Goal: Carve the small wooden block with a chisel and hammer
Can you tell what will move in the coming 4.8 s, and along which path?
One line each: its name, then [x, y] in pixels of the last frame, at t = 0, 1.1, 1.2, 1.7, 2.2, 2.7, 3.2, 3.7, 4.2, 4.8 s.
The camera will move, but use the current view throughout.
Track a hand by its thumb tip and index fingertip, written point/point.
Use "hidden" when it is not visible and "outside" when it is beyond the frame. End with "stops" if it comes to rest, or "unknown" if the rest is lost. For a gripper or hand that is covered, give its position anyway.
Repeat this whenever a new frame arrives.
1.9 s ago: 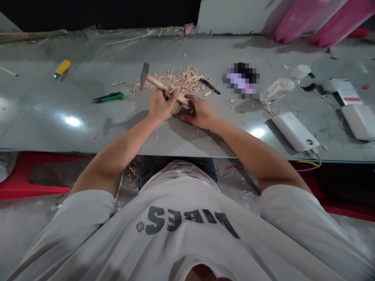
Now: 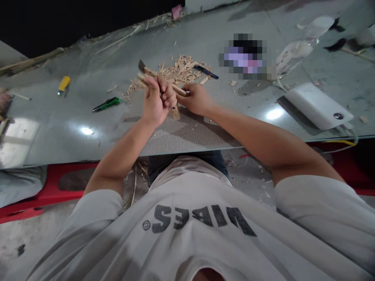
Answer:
wooden-handled hammer: [164, 81] [166, 80] [165, 80] [166, 80] [165, 79] [220, 34] [223, 49] [216, 45] [212, 48] [177, 42]
wooden-handled chisel: [154, 89] [164, 86] [165, 88] [167, 89] [171, 87] [178, 86] [181, 80] [178, 78] [182, 79] [181, 83]
left hand: [130, 71]/[162, 93] [173, 94]/[190, 97] [174, 94]/[185, 95] [179, 105]/[178, 102] [182, 104]/[177, 104] [185, 106]/[181, 104] [189, 94]/[184, 99] [179, 89]/[180, 89] [185, 94]/[184, 96] [183, 94]/[183, 100]
right hand: [170, 96]/[181, 100] [174, 96]/[186, 101] [173, 96]/[186, 101] [172, 94]/[187, 101] [172, 95]/[189, 100] [227, 50]/[237, 80] [244, 60]/[260, 85] [244, 62]/[250, 86] [231, 58]/[249, 88] [185, 74]/[195, 73]

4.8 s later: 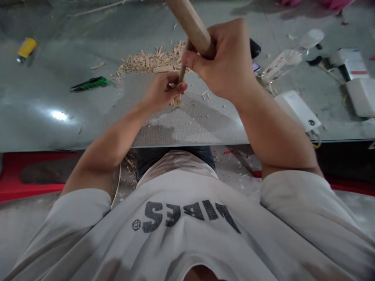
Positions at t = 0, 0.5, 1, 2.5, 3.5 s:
wooden-handled hammer: [186, 17] [181, 34] [174, 50] [173, 33] [227, 33]
wooden-handled chisel: [183, 70] [185, 78] [182, 80] [183, 71] [185, 61]
left hand: [184, 83]/[181, 90] [183, 87]/[183, 99] [180, 94]/[172, 100] [193, 76]/[178, 89] [197, 76]/[178, 88]
right hand: [188, 59]/[201, 60] [192, 61]/[200, 70] [194, 76]/[206, 77] [196, 68]/[203, 66] [246, 57]/[254, 78]

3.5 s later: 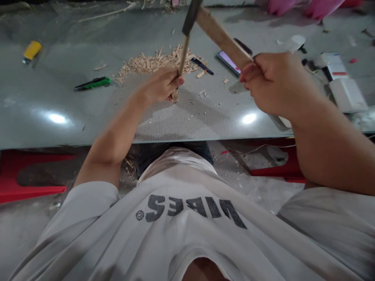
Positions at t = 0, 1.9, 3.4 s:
wooden-handled hammer: [220, 37] [224, 18] [164, 36]
wooden-handled chisel: [183, 62] [185, 63] [180, 74]
left hand: [194, 75]/[177, 88] [191, 81]/[179, 89] [176, 84]/[177, 90]
right hand: [236, 56]/[245, 77] [204, 63]/[230, 68] [182, 67]/[194, 65]

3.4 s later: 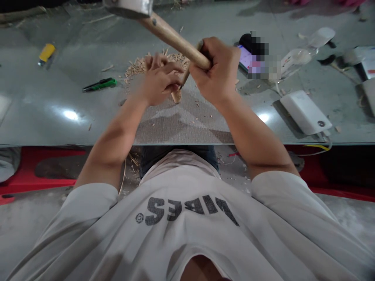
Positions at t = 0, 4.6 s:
wooden-handled hammer: [169, 36] [205, 3]
wooden-handled chisel: [186, 76] [193, 69]
left hand: [181, 86]/[183, 91] [200, 89]/[196, 87]
right hand: [188, 68]/[200, 65] [192, 51]/[209, 57]

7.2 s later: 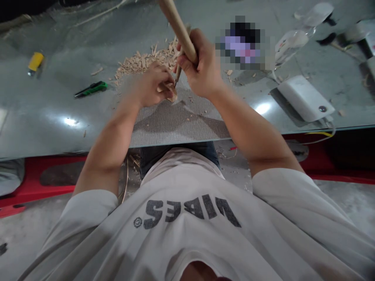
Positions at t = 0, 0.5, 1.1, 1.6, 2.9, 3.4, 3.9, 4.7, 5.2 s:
wooden-handled hammer: [175, 18] [173, 20] [169, 15] outside outside [174, 33] [164, 42] [160, 25] [206, 16]
wooden-handled chisel: [179, 68] [179, 68] [178, 65] [182, 61] [181, 66] [187, 76] [182, 77] [168, 77] [166, 71]
small wooden block: [170, 94] [170, 93] [171, 94] [171, 94] [171, 94] [172, 93] [164, 96] stops
left hand: [180, 97]/[175, 89] [181, 73]/[180, 83] [186, 75]/[179, 80] [186, 74]/[182, 79] [184, 78]/[181, 82] [175, 94]/[176, 90] [167, 108]/[168, 92] [179, 81]/[175, 82] [178, 76]/[174, 78]

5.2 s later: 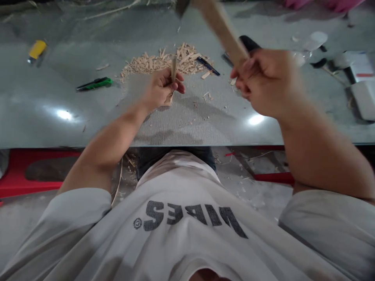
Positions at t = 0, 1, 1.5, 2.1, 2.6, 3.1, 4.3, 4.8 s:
wooden-handled hammer: [221, 28] [231, 9] [205, 59] [205, 52] [246, 15] [202, 44] [205, 44] [197, 62]
wooden-handled chisel: [173, 74] [173, 75] [175, 74] [175, 74] [173, 74] [165, 67] [170, 68] [169, 71]
left hand: [185, 79]/[180, 82] [185, 81]/[178, 84] [183, 82]/[179, 83] [183, 80]/[181, 79] [181, 78]/[178, 76] [179, 70]/[174, 65] [182, 74]/[176, 71] [176, 77]/[174, 76]
right hand: [226, 53]/[232, 81] [226, 52]/[231, 78] [215, 74]/[226, 89] [216, 73]/[228, 87] [237, 38]/[231, 68] [205, 69]/[209, 85] [207, 70]/[215, 88] [205, 74]/[214, 90]

